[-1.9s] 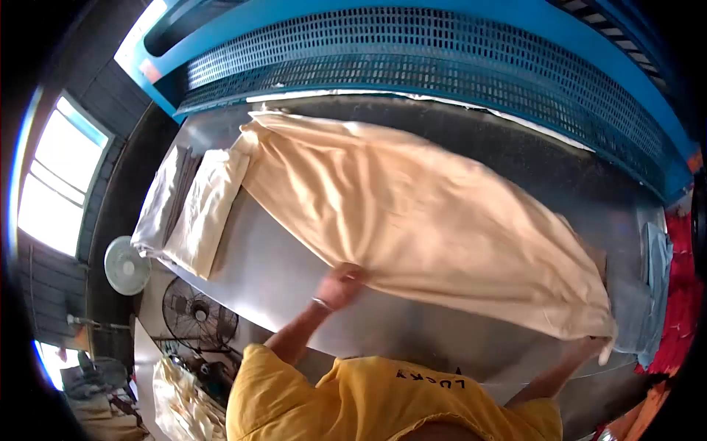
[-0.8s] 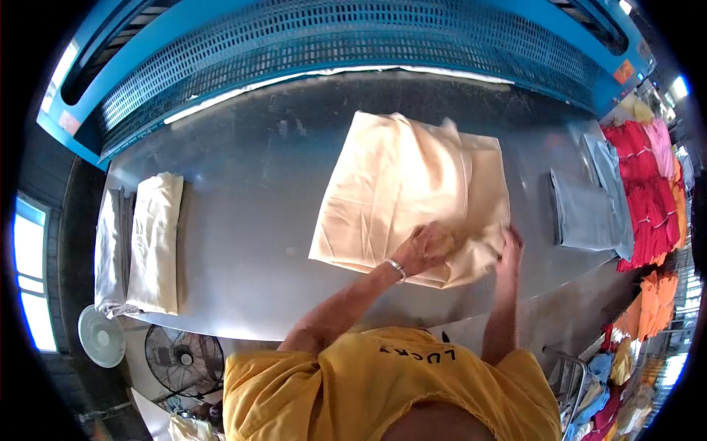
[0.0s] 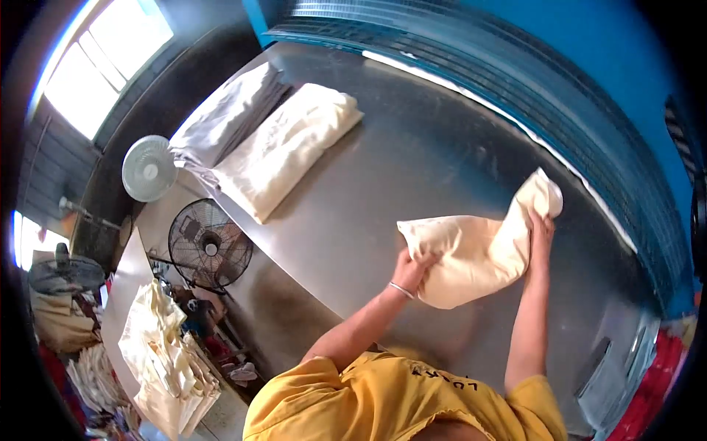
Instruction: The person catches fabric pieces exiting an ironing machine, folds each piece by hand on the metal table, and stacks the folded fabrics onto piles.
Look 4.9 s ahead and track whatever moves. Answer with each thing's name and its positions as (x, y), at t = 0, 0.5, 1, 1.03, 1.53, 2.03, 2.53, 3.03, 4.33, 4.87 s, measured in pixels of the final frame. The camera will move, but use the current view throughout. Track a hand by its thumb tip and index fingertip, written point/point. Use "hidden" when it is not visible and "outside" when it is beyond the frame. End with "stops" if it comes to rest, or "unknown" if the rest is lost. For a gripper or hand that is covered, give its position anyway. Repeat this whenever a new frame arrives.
peach satin cloth: (477, 254) (269, 138) (282, 144) stops
cream satin cloth: (514, 119) (514, 119) (514, 119) (514, 119) (520, 188) (517, 265) (537, 284) (535, 283) (276, 117) (277, 140)
left hand: (432, 254)/(431, 249) (235, 187)/(222, 182) (461, 133)/(471, 125) (475, 133)/(485, 125) (456, 226)/(458, 227) (403, 255)/(407, 253) (517, 235)/(513, 243) (494, 229)/(494, 224) (218, 160)/(215, 156) (419, 135)/(427, 128)
right hand: (533, 208)/(532, 201) (328, 97)/(337, 101) (536, 247)/(542, 245) (541, 259)/(548, 258) (557, 278)/(560, 280) (577, 393)/(580, 391) (529, 313)/(542, 300) (561, 380)/(560, 382) (337, 83)/(340, 88) (520, 225)/(527, 220)

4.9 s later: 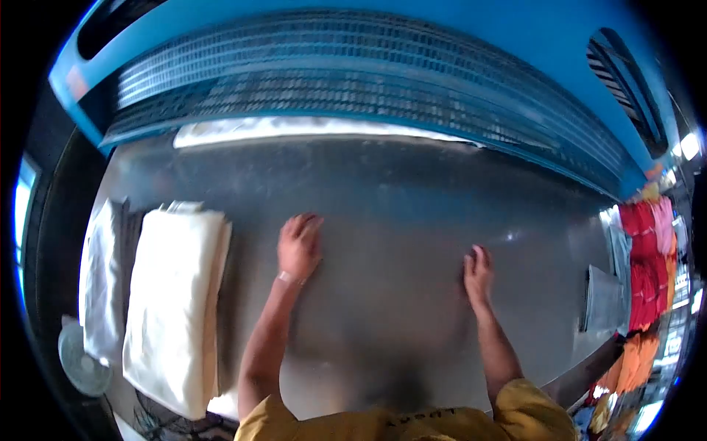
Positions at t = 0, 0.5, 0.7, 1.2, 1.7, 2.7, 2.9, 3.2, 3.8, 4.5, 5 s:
ivory satin cloth: (315, 128) (382, 148) (438, 205) (469, 312) (494, 307) (552, 327) (507, 320) (470, 329) (133, 346) (181, 319) outside
left hand: (310, 234)/(317, 221) (418, 187)/(419, 187) (429, 310)/(439, 302) (299, 367)/(298, 364) (529, 344)/(525, 318) (530, 353)/(524, 346) (469, 373)/(463, 372) (435, 361)/(430, 358) (149, 408)/(150, 403) (168, 400)/(161, 394) outside
right hand: (468, 259)/(473, 250) (509, 272)/(512, 266) (509, 274)/(513, 269) (540, 299)/(532, 300) (550, 302)/(551, 291) (545, 338)/(536, 330) (539, 307)/(536, 299) (511, 276)/(506, 269) (167, 254)/(168, 235) (213, 202)/(218, 198) (280, 381)/(281, 375)

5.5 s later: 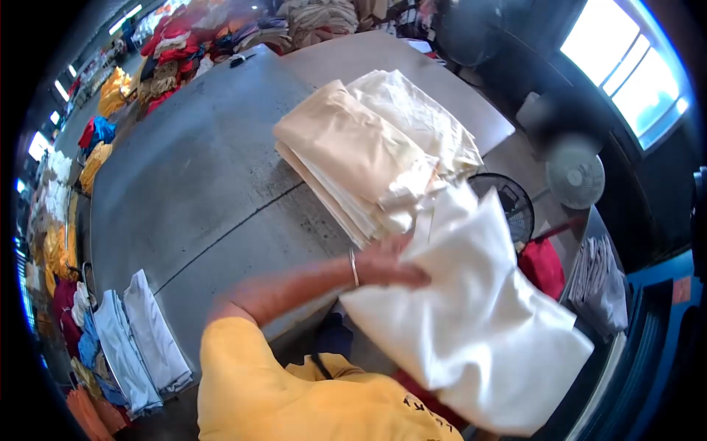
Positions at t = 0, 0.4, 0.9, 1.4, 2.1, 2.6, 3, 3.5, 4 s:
ivory satin cloth: (475, 314) (390, 115) (364, 146) hidden hidden hidden hidden hidden hidden
pale yellow textured cloth: (600, 386) (600, 386) (600, 386) (600, 386) (600, 386) outside outside outside outside
left hand: (423, 284)/(430, 257) (327, 58)/(336, 54) (337, 95)/(339, 79) (486, 255)/(493, 241) outside outside (512, 411)/(512, 408) outside (574, 380)/(577, 363)
right hand: (524, 357)/(513, 349) (473, 161)/(461, 161) (411, 198)/(403, 202) outside outside outside outside outside outside

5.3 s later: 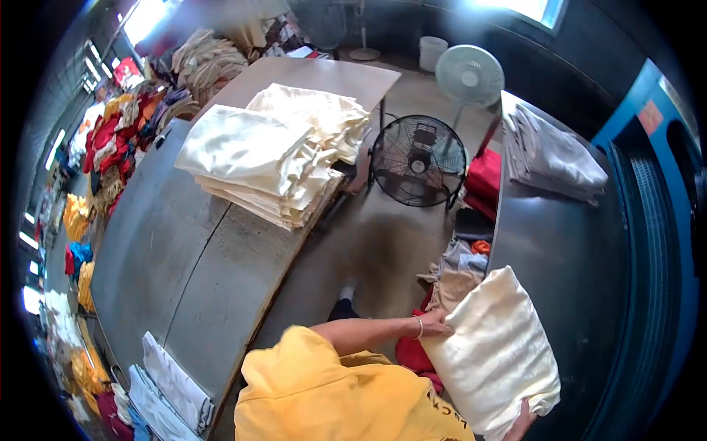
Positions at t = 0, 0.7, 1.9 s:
pale yellow textured cloth: (494, 353) (310, 70) (284, 108)
left hand: (454, 332)/(457, 324) (249, 67)/(252, 60) (270, 192)/(274, 198)
right hand: (537, 399)/(533, 393) (371, 76)/(374, 75) (279, 163)/(280, 171)

